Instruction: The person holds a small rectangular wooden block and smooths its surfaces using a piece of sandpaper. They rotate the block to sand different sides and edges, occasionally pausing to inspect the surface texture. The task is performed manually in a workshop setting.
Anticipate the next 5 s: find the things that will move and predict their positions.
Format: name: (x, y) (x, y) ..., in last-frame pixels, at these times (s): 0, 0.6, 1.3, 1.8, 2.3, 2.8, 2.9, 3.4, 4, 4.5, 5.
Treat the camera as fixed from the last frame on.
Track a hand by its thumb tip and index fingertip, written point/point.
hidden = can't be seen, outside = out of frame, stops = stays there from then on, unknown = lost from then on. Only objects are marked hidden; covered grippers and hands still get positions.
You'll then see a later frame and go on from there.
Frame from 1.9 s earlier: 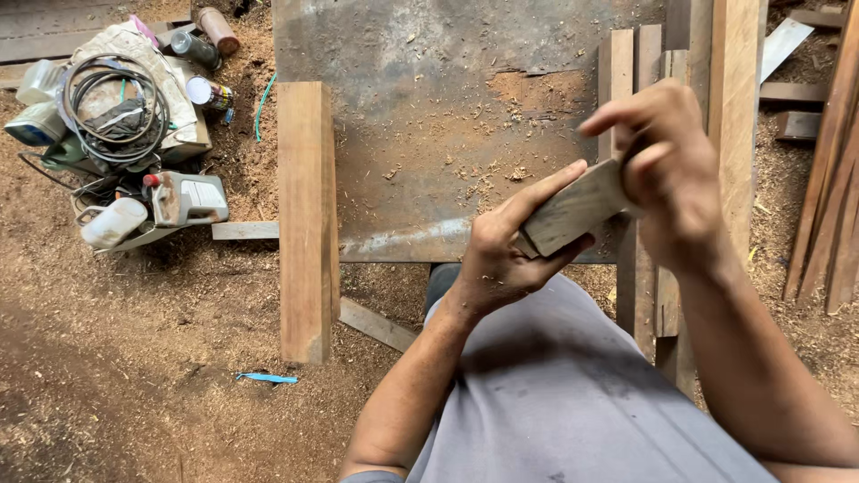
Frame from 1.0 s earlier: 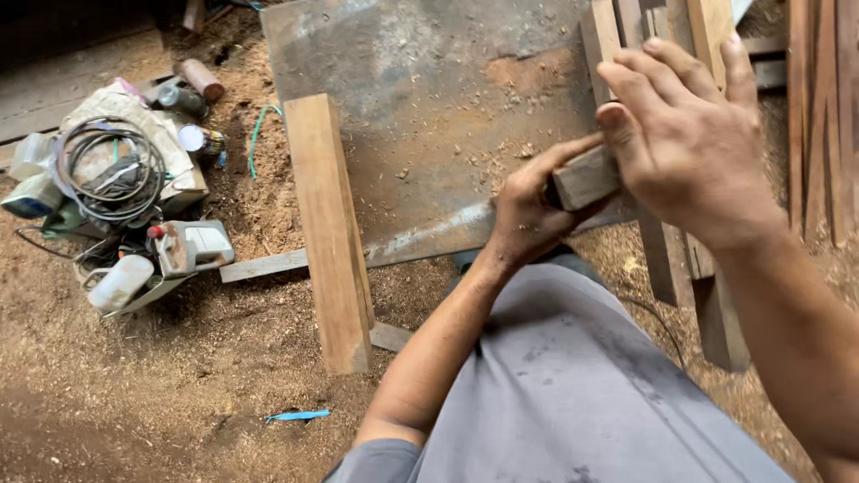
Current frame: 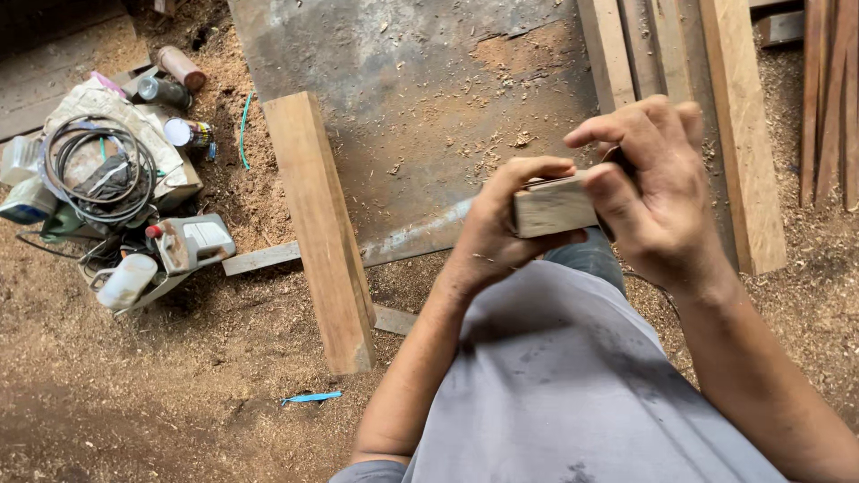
rectangular wooden block: (556, 208) (545, 202) (555, 197) (518, 187) (488, 236) (475, 206) (477, 195) (477, 183) (466, 186) (459, 185) (472, 186)
curled piece of sandpaper: (617, 164) (572, 154) (578, 146) (557, 185) (482, 189) (492, 207) (497, 197) (488, 176) (467, 157) (466, 164) (495, 175)
left hand: (581, 241)/(564, 164) (556, 228)/(541, 162) (571, 215)/(551, 154) (540, 205)/(541, 145) (510, 219)/(451, 150) (475, 196)/(414, 143) (482, 194)/(417, 138) (463, 205)/(431, 148) (455, 189)/(427, 153) (465, 187)/(439, 149) (479, 183)/(457, 143)
right hand: (612, 170)/(586, 145) (533, 176)/(559, 125) (544, 147)/(560, 105) (530, 207)/(554, 144) (501, 146)/(501, 185) (487, 213)/(482, 177) (486, 222)/(483, 167) (502, 153)/(471, 140) (485, 137)/(438, 157) (488, 146)/(458, 159) (495, 148)/(465, 143)

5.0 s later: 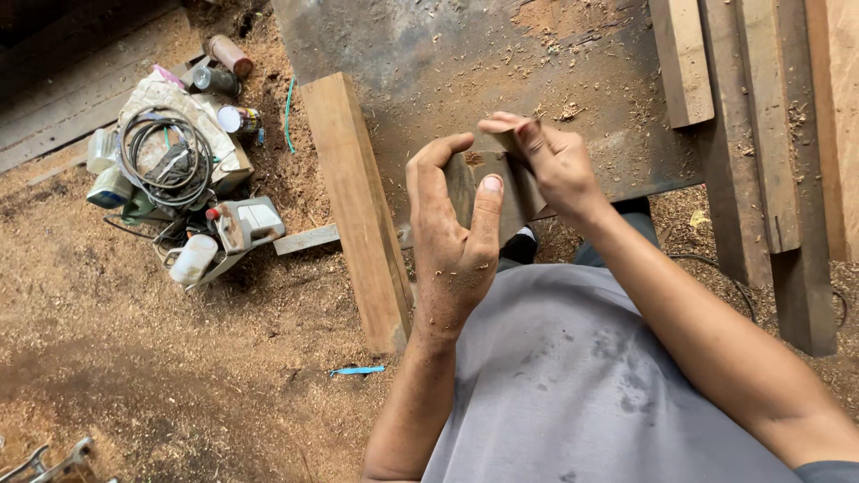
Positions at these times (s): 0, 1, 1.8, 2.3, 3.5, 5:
rectangular wooden block: (481, 185) (496, 193) (495, 202) (492, 201) (498, 202) (511, 177)
curled piece of sandpaper: (517, 158) (515, 171) (515, 194) (525, 177) (521, 181) (524, 160)
left hand: (488, 182)/(462, 137) (444, 178)/(435, 145) (433, 193)/(436, 158) (434, 201)/(432, 171) (439, 201)/(441, 174) (467, 163)/(462, 137)
right hand: (514, 131)/(483, 123) (511, 145)/(478, 139) (523, 203)/(518, 202) (523, 187)/(525, 184) (525, 180)/(528, 179) (536, 152)/(540, 157)

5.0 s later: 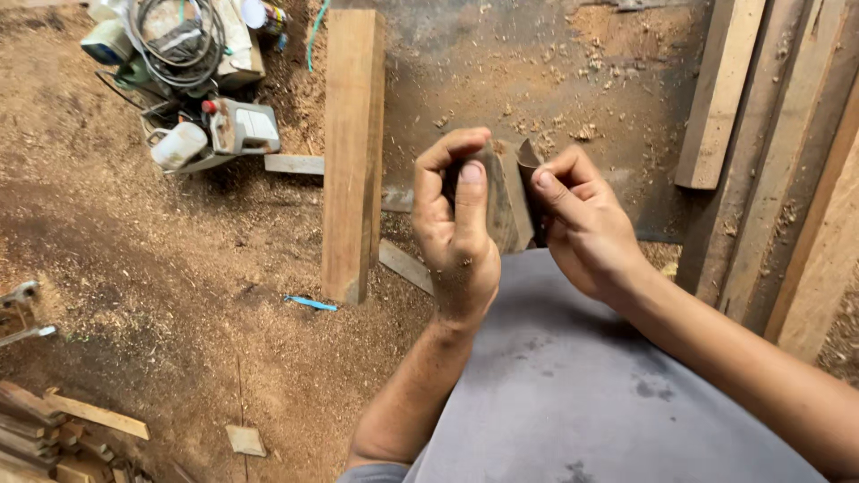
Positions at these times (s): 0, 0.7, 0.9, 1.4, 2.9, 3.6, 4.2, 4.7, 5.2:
rectangular wooden block: (507, 196) (491, 208) (491, 204) (507, 186) (487, 188) (532, 200) (526, 195) (532, 191) (536, 194)
curled piece of sandpaper: (532, 181) (523, 203) (515, 191) (486, 211) (513, 242) (555, 213) (546, 216) (545, 190) (533, 207)
left hand: (471, 166)/(477, 139) (453, 178)/(462, 161) (453, 178)/(460, 158) (449, 177)/(451, 153) (438, 161)/(443, 136) (517, 165)/(510, 179) (495, 163)/(495, 183) (487, 167)/(498, 185) (495, 172)/(503, 187)
right hand: (545, 178)/(547, 184) (537, 185)/(527, 188) (527, 219)/(524, 210) (514, 233)/(509, 234) (526, 274)/(531, 248) (551, 244)/(557, 143) (556, 242)/(528, 170) (552, 217)/(528, 151) (569, 219)/(517, 173)

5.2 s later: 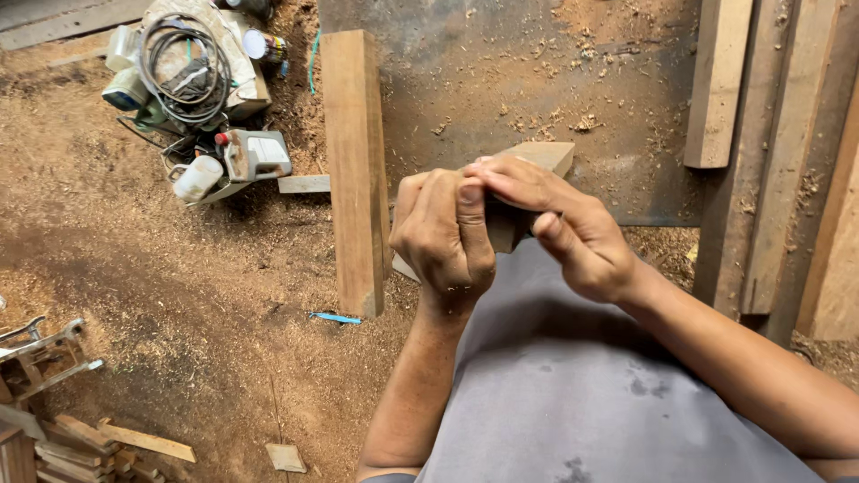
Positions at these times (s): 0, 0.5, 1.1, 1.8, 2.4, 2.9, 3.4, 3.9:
rectangular wooden block: (510, 195) (505, 201) (484, 197) (475, 207) (477, 206) (457, 218) (433, 202) (433, 199)
curled piece of sandpaper: (510, 208) (524, 196) (494, 209) (506, 215) (510, 201) (505, 198) (493, 191) (497, 194)
left hand: (465, 178)/(480, 190) (450, 183)/(470, 192) (431, 188)/(453, 198) (417, 181)/(446, 190) (404, 184)/(435, 196) (382, 184)/(417, 194) (363, 177)/(395, 188) (355, 164)/(389, 176)
right hand: (544, 216)/(494, 175) (548, 200)/(488, 166) (538, 235)/(479, 186) (495, 264)/(479, 158) (491, 246)/(476, 161) (484, 227)/(470, 151) (482, 225)/(471, 155) (507, 217)/(496, 158)

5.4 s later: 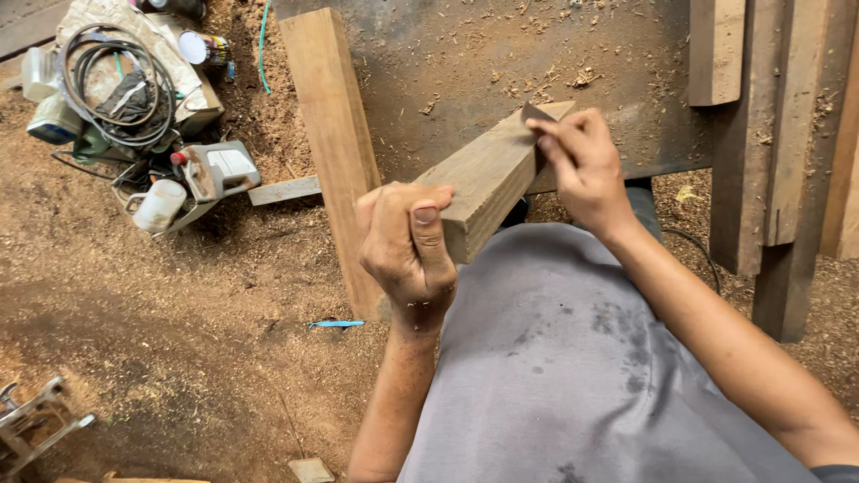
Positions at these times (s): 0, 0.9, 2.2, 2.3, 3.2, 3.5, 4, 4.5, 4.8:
rectangular wooden block: (490, 174) (496, 173) (511, 201) (509, 201) (489, 196) (486, 196) (483, 187) (479, 197) (472, 195)
curled piece of sandpaper: (538, 126) (529, 117) (565, 126) (552, 136) (506, 140) (529, 174) (506, 213) (507, 205) (501, 204)
left hand: (428, 197)/(447, 198) (444, 199)/(462, 198) (564, 262)/(483, 186) (541, 246)/(483, 183) (495, 233)/(460, 188) (496, 232)/(462, 189) (483, 221)/(458, 190) (482, 235)/(454, 194) (490, 239)/(452, 192)
right hand: (549, 136)/(542, 123) (541, 126)/(531, 127) (568, 121)/(559, 125) (566, 148)/(557, 145) (519, 181)/(518, 168) (538, 198)/(536, 169) (524, 226)/(522, 203) (527, 213)/(525, 196) (524, 217)/(522, 194)

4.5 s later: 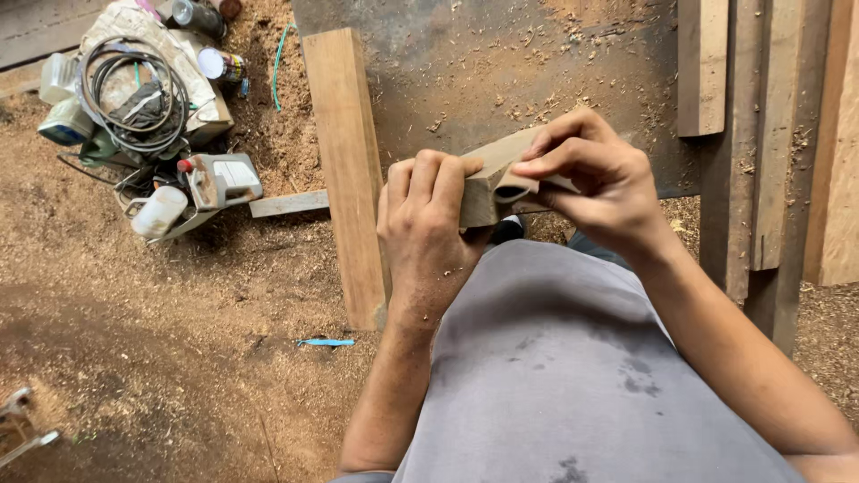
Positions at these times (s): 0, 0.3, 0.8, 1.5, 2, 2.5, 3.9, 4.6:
rectangular wooden block: (493, 172) (487, 169) (485, 174) (512, 180) (547, 178) (558, 191) (515, 205) (533, 214)
curled piece of sandpaper: (515, 185) (510, 184) (511, 193) (559, 150) (570, 163) (590, 159) (531, 207) (545, 191)
left hand: (492, 210)/(472, 164) (500, 214)/(470, 162) (497, 211)/(471, 167) (494, 222)/(476, 184) (535, 212)/(528, 175) (539, 203)/(555, 162) (537, 232)/(499, 195) (552, 232)/(513, 191)
right hand: (532, 194)/(532, 176) (530, 196)/(530, 174) (537, 201)/(537, 176) (551, 165)/(554, 146) (563, 185)/(552, 155) (584, 189)/(578, 133) (545, 213)/(534, 181) (552, 197)/(543, 168)

